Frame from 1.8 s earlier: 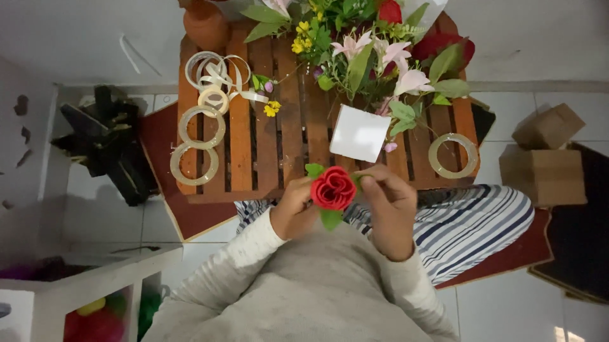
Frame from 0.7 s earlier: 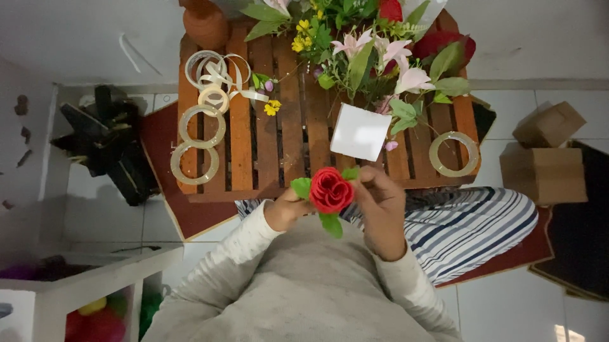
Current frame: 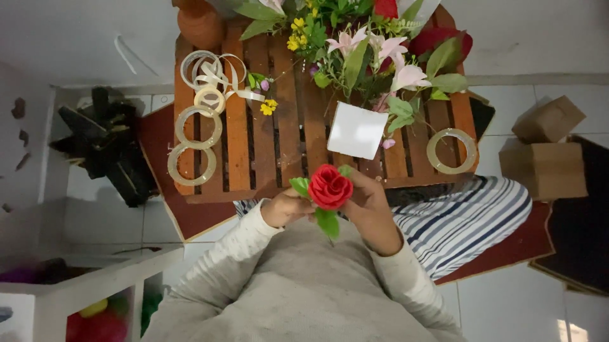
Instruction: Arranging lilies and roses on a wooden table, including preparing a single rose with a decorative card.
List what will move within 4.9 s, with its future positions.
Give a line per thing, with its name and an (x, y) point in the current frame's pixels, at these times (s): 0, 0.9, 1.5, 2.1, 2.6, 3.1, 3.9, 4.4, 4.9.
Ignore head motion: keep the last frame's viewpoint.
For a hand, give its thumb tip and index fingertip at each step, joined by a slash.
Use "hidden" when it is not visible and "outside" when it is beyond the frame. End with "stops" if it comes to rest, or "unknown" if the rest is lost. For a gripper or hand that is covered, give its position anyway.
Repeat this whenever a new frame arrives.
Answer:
red rose with green leaves: (329, 188) (331, 158) (330, 151) (339, 156) (328, 160) (339, 185) (348, 213) (339, 201) (333, 169)
left hand: (316, 207)/(324, 203) (324, 181)/(328, 200) (323, 173)/(332, 190) (324, 179)/(335, 170) (321, 178)/(332, 168) (339, 180)/(333, 197) (333, 207)/(334, 218) (332, 194)/(328, 208) (328, 190)/(340, 185)
right hand: (327, 190)/(326, 183) (337, 181)/(333, 176) (354, 177)/(358, 174) (326, 175)/(314, 168) (370, 165)/(365, 163) (351, 168)/(342, 184) (341, 186)/(327, 193) (378, 161)/(362, 172) (337, 181)/(342, 176)

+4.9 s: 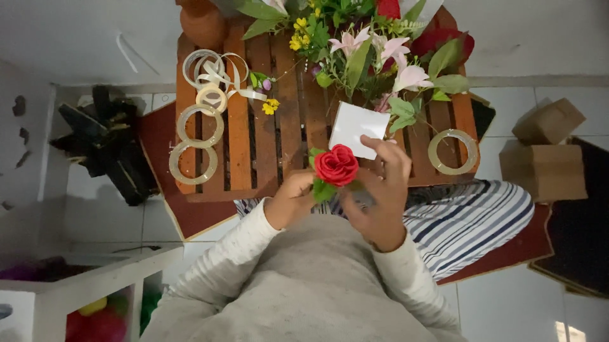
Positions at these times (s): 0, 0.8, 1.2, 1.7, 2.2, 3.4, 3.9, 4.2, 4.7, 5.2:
red rose with green leaves: (335, 167) (337, 149) (340, 151) (346, 156) (352, 164) (349, 164) (347, 162) (346, 156) stops
left hand: (330, 188)/(342, 183) (326, 167)/(334, 182) (332, 174)/(330, 192) (330, 181)/(336, 187) (334, 181)/(338, 195) (324, 175)/(332, 177) (322, 171)/(329, 177) (322, 175)/(329, 172) (328, 174)/(335, 169) (325, 177)/(333, 168)
right hand: (339, 179)/(345, 174) (344, 187)/(345, 166) (349, 175)/(331, 170) (349, 176)/(358, 129) (350, 167)/(353, 145) (334, 175)/(360, 166) (334, 170)/(356, 166) (341, 164)/(353, 171) (330, 168)/(359, 160) (347, 166)/(358, 169)

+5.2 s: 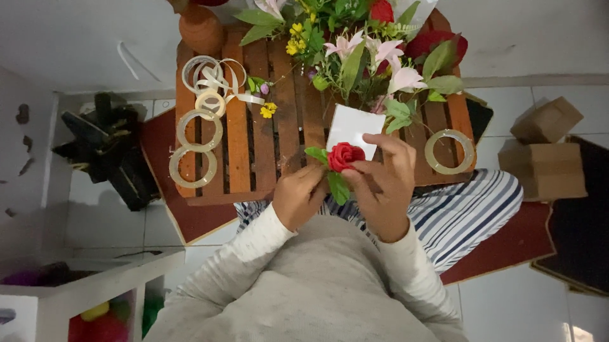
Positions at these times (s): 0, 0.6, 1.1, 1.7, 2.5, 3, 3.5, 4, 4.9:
red rose with green leaves: (344, 159) (344, 161) (343, 162) (349, 161) (354, 163) (355, 162) (356, 161) (355, 162) (353, 167)
left hand: (323, 179)/(331, 170) (322, 177)/(329, 177) (321, 176)/(327, 177) (334, 173)/(343, 165) (332, 177)/(338, 182) (330, 175)/(338, 174) (332, 176)/(337, 176) (328, 177)/(334, 178) (323, 173)/(330, 180)
right hand: (343, 167)/(354, 170) (330, 166)/(348, 169) (338, 176)/(352, 168) (362, 161)/(358, 169) (371, 157)/(365, 172) (357, 158)/(359, 169) (340, 156)/(358, 162) (364, 153)/(355, 170) (395, 154)/(372, 162)

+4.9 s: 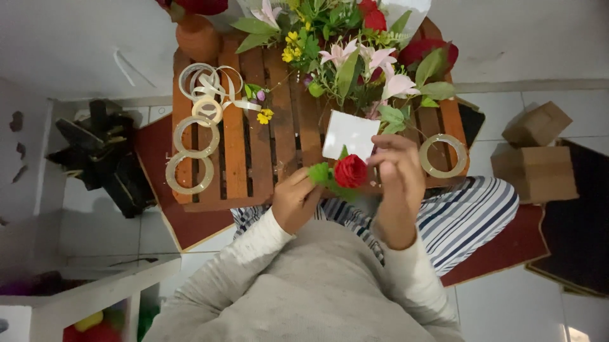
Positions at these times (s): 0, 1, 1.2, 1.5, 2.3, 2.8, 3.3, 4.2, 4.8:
red rose with green leaves: (348, 172) (350, 192) (349, 190) (346, 188) (350, 195) (348, 193) (337, 188) (343, 178) (352, 176)
left hand: (319, 178)/(326, 185) (320, 189)/(326, 190) (319, 186)/(313, 204) (315, 189)/(313, 205) (325, 188)/(318, 207) (323, 188)/(322, 201) (326, 195)/(323, 198) (332, 193)/(330, 203) (339, 189)/(328, 212)
right hand: (389, 159)/(367, 167) (358, 185)/(346, 177) (353, 173)/(351, 174) (368, 164)/(351, 162) (358, 186)/(339, 179) (354, 177)/(352, 175) (366, 191)/(352, 186) (331, 196)/(331, 180) (345, 197)/(334, 171)

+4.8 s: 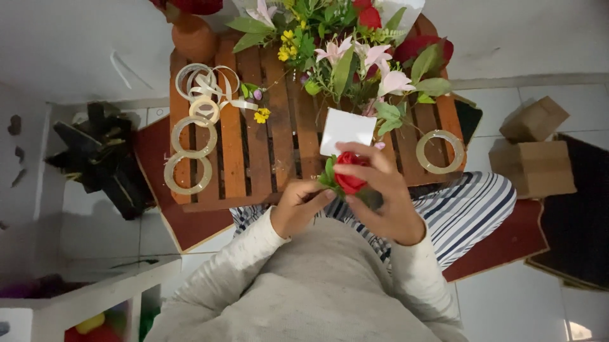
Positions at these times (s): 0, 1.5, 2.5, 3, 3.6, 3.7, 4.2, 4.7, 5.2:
left hand: (336, 186)/(326, 209) (334, 181)/(323, 205) (323, 186)/(331, 183) (321, 186)/(331, 184) (321, 177)/(335, 182) (324, 178)/(337, 177) (322, 179)/(330, 174) stops
right hand: (341, 193)/(330, 168) (361, 162)/(354, 169) (366, 163)/(355, 173) (359, 164)/(350, 169) (353, 163)/(354, 178) (361, 160)/(357, 176) (348, 162)/(351, 174) (332, 170)/(357, 160) (350, 164)/(356, 169)

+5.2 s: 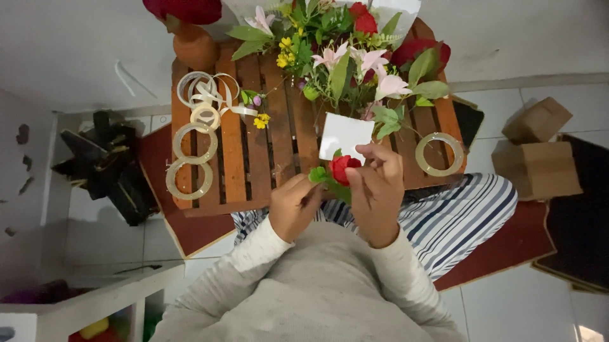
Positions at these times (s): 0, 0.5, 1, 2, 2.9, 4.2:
red rose with green leaves: (344, 170) (338, 169) (333, 165) (328, 180) (318, 182) (334, 190)
left hand: (317, 185)/(326, 180) (318, 182)/(324, 176) (314, 173)/(321, 171) (313, 181)/(320, 181) (314, 185)/(322, 180) (308, 179)/(316, 188)
right hand: (346, 168)/(353, 172) (329, 177)/(345, 177) (345, 172)/(343, 179) (333, 175)/(325, 176) (328, 178)/(318, 177) (338, 190)/(327, 169)

